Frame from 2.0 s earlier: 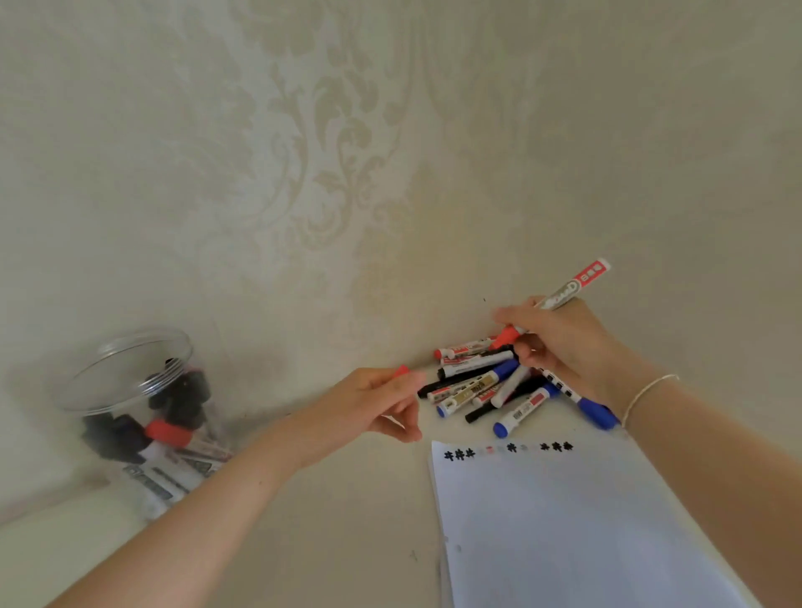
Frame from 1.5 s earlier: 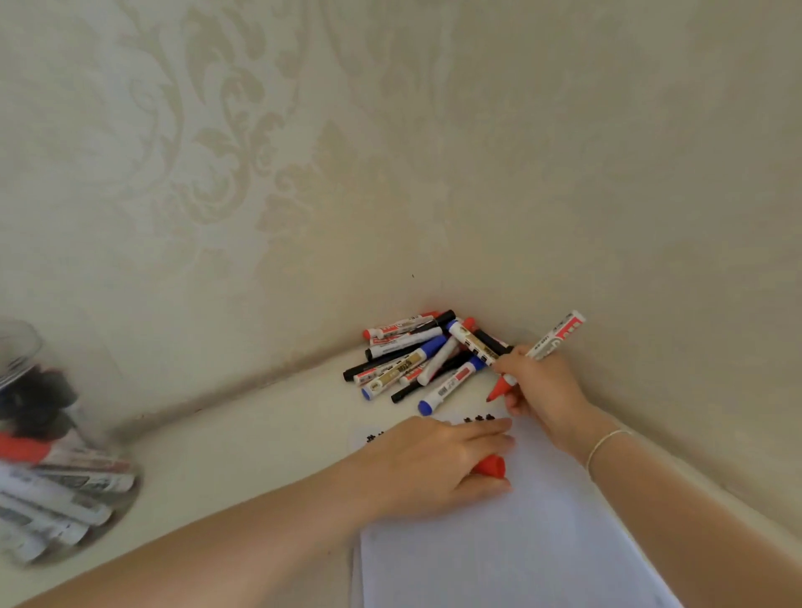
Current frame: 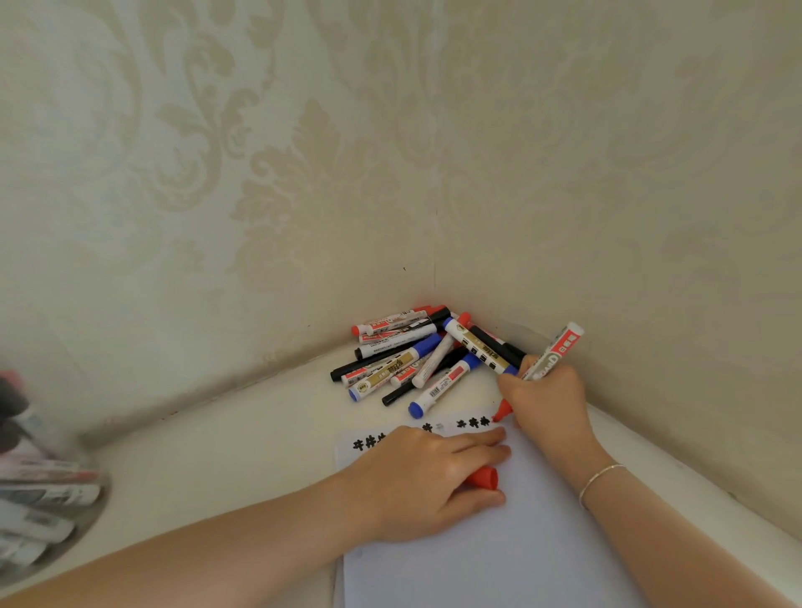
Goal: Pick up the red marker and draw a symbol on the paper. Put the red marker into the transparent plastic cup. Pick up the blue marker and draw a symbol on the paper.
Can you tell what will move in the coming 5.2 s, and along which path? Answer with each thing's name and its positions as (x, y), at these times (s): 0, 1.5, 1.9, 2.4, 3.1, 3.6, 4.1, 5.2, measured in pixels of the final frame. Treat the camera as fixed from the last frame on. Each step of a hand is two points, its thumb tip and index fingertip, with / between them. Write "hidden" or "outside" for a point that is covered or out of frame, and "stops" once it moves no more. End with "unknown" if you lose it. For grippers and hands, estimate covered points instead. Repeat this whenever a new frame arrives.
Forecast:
white marker with red cap: (539, 370) (480, 376) (439, 348) (417, 359) outside outside outside outside
white and gold marker with blue cap: (393, 367) (393, 367) (393, 367) (393, 367) (393, 367) (345, 396) (315, 396) (302, 304)
left hand: (506, 493)/(515, 446) (463, 413)/(464, 418) (424, 354)/(430, 380) (386, 336)/(379, 386) outside outside outside (267, 341)/(255, 380)
right hand: (507, 380)/(524, 390) (442, 338)/(441, 384) (464, 290)/(487, 295) (452, 311)/(477, 359) (393, 383)/(371, 346) (336, 386)/(317, 374) (291, 392)/(266, 389) (242, 293)/(266, 308)

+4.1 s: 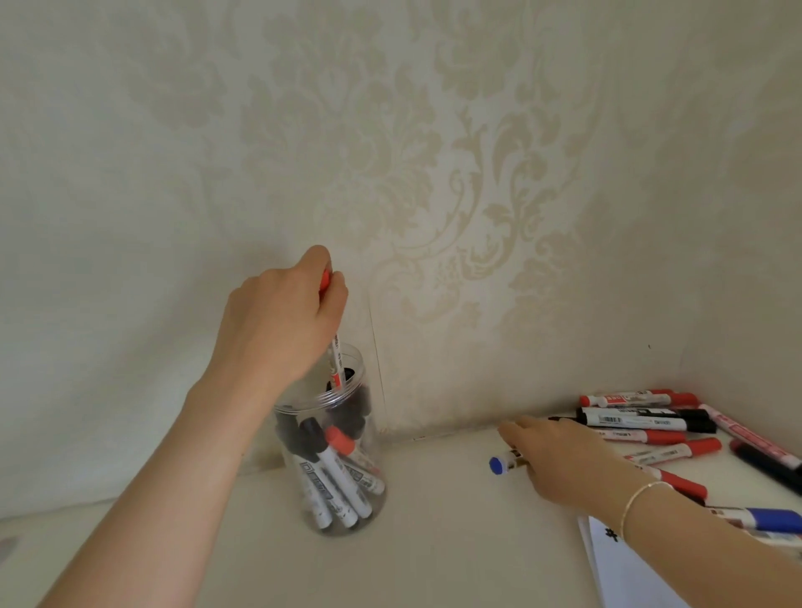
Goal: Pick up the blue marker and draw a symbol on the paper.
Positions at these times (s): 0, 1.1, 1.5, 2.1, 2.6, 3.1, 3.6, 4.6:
white marker with red cap: (333, 328) (340, 406) stops
white and gold marker with blue cap: (539, 456) (564, 371) (637, 407) (654, 425) (664, 405) (680, 387) (761, 413) outside
white sheet of paper: (652, 577) (652, 577) (652, 577) (652, 577) (652, 577) (652, 577) (652, 577) outside
left hand: (334, 268)/(316, 289) (561, 405)/(544, 436) (650, 450)/(687, 492) (695, 457)/(697, 503) (677, 452)/(667, 476) (649, 472)/(599, 479) (692, 518)/(707, 518) (755, 596)/(786, 557)
right hand: (532, 449)/(507, 438) (541, 359)/(562, 375) (592, 421)/(625, 437) (626, 425)/(663, 441) (631, 400)/(662, 412) (640, 395)/(690, 413) (714, 385)/(738, 418) outside

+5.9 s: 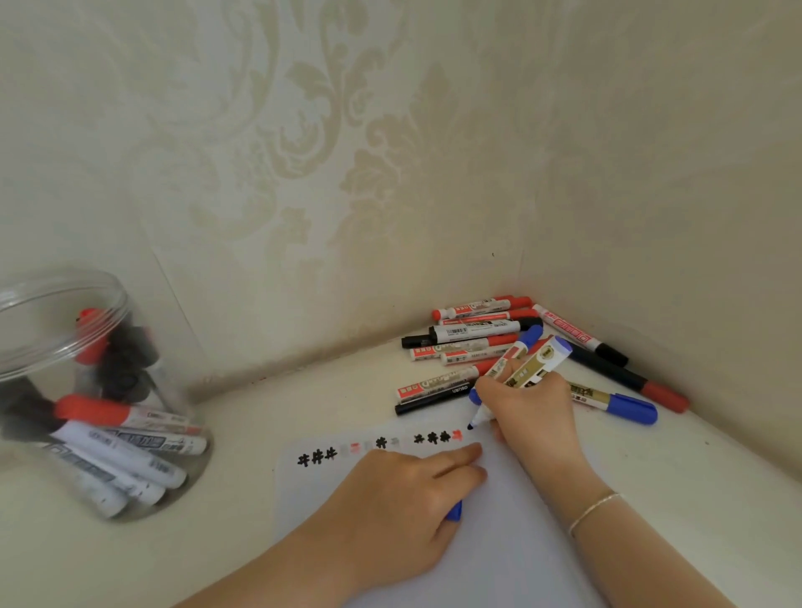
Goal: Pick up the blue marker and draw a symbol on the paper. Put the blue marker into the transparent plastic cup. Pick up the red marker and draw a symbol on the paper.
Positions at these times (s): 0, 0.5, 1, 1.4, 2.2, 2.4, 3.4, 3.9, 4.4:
white and gold marker with blue cap: (520, 381) (517, 382) (514, 381) (514, 381) (494, 390) (477, 407) (443, 398) (87, 231) (41, 317)
left hand: (450, 513)/(483, 493) (451, 513)/(481, 490) (449, 513)/(482, 491) (448, 516)/(481, 494) (445, 431)/(438, 443) (447, 440)/(454, 437) (429, 398)/(410, 402) (17, 122)/outside (58, 260)/(41, 260)
right hand: (483, 389)/(495, 399) (482, 390)/(486, 395) (479, 390)/(486, 397) (482, 391)/(489, 394) (456, 379)/(469, 392) (433, 397)/(447, 408) (449, 358)/(440, 368) (197, 242)/(183, 309) (382, 402)/(376, 359)

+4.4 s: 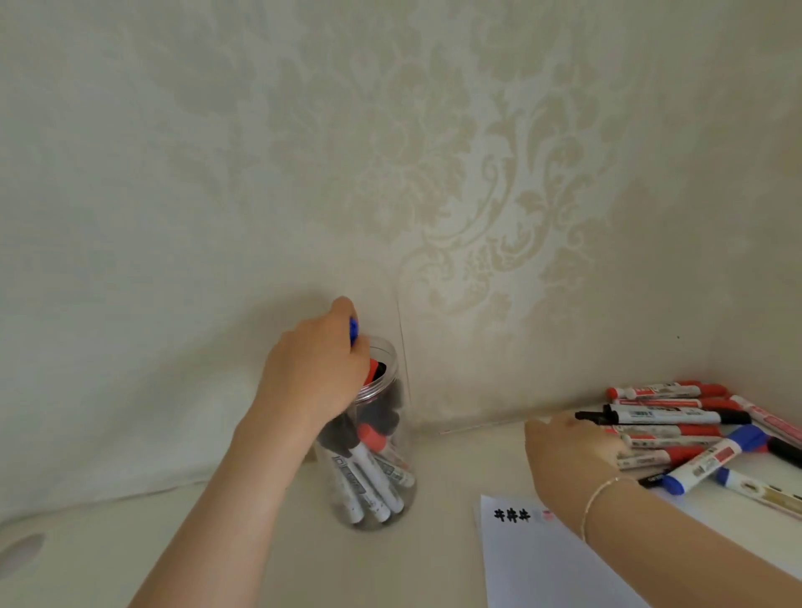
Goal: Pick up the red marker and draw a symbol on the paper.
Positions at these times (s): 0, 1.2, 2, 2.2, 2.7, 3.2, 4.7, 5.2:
white and gold marker with blue cap: (351, 366) (354, 406) stops
white marker with red cap: hidden (598, 465) (582, 441) (629, 397) (659, 407) (774, 373) (773, 478) (766, 479)
left hand: (356, 327)/(347, 327) (543, 439)/(562, 410) (529, 426)/(529, 393) (560, 425)/(550, 390) (599, 422)/(598, 457) (595, 394)/(582, 454) outside/(724, 573) outside/(724, 574)
right hand: (568, 473)/(554, 429) (590, 448)/(563, 430) (583, 439)/(562, 419) (566, 390)/(584, 390) (551, 401)/(586, 419) (657, 358)/(702, 389) (708, 471)/(726, 484) (705, 473)/(728, 486)

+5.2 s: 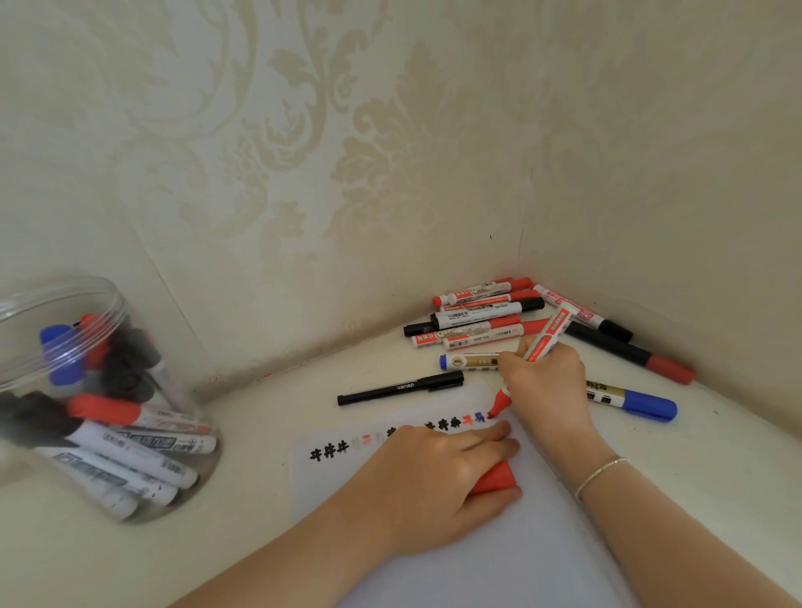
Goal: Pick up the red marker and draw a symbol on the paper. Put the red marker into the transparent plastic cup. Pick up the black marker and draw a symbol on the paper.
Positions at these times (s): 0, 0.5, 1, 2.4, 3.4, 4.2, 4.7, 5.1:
white marker with red cap: (533, 360) (536, 360) (554, 351) (467, 373) outside (81, 355) (70, 399) (70, 399)
slim black marker: (401, 389) (401, 389) (401, 389) (401, 389) (381, 395) (210, 305) (200, 293) (318, 267)
left hand: (513, 488)/(514, 447) (517, 493)/(517, 450) (479, 404)/(447, 438) (444, 377)/(449, 417) outside (97, 281)/(78, 294) (44, 241)/(55, 293) (324, 293)/(327, 303)
right hand: (507, 361)/(520, 369) (511, 360)/(523, 369) (504, 329)/(514, 350) (463, 338)/(493, 337) (365, 383)/(351, 358) (234, 288)/(234, 280) (230, 274)/(229, 257) (333, 255)/(348, 254)

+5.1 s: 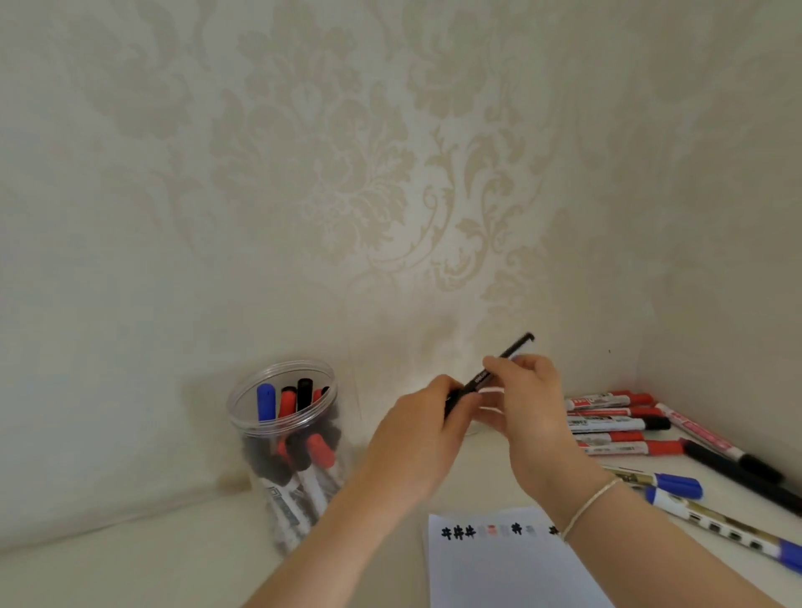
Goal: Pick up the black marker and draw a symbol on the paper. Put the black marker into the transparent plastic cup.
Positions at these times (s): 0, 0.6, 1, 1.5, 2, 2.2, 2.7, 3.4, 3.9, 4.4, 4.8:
slim black marker: (486, 374) (616, 390) (676, 458) (689, 472) (669, 475) (675, 475) (668, 475) (702, 477) (678, 485) (634, 485) (595, 413)
white sheet of paper: (516, 564) (516, 564) outside outside outside stops
left hand: (478, 390)/(473, 397) (517, 454)/(478, 472) (595, 512)/(579, 513) (643, 590)/(624, 511) (640, 591)/(628, 516) (641, 593)/(629, 516) (642, 593)/(630, 515) (604, 515)/(602, 507) (590, 512)/(588, 502) (601, 502)/(602, 495) (546, 400)/(550, 441)
right hand: (482, 360)/(493, 359) (555, 383)/(579, 402) (603, 447)/(616, 456) (643, 464)/(658, 479) (633, 475)/(648, 487) (635, 474)/(650, 485) (633, 478)/(649, 492) (626, 440)/(641, 465) (636, 444)/(640, 470) (593, 459)/(601, 477) (565, 390)/(562, 405)

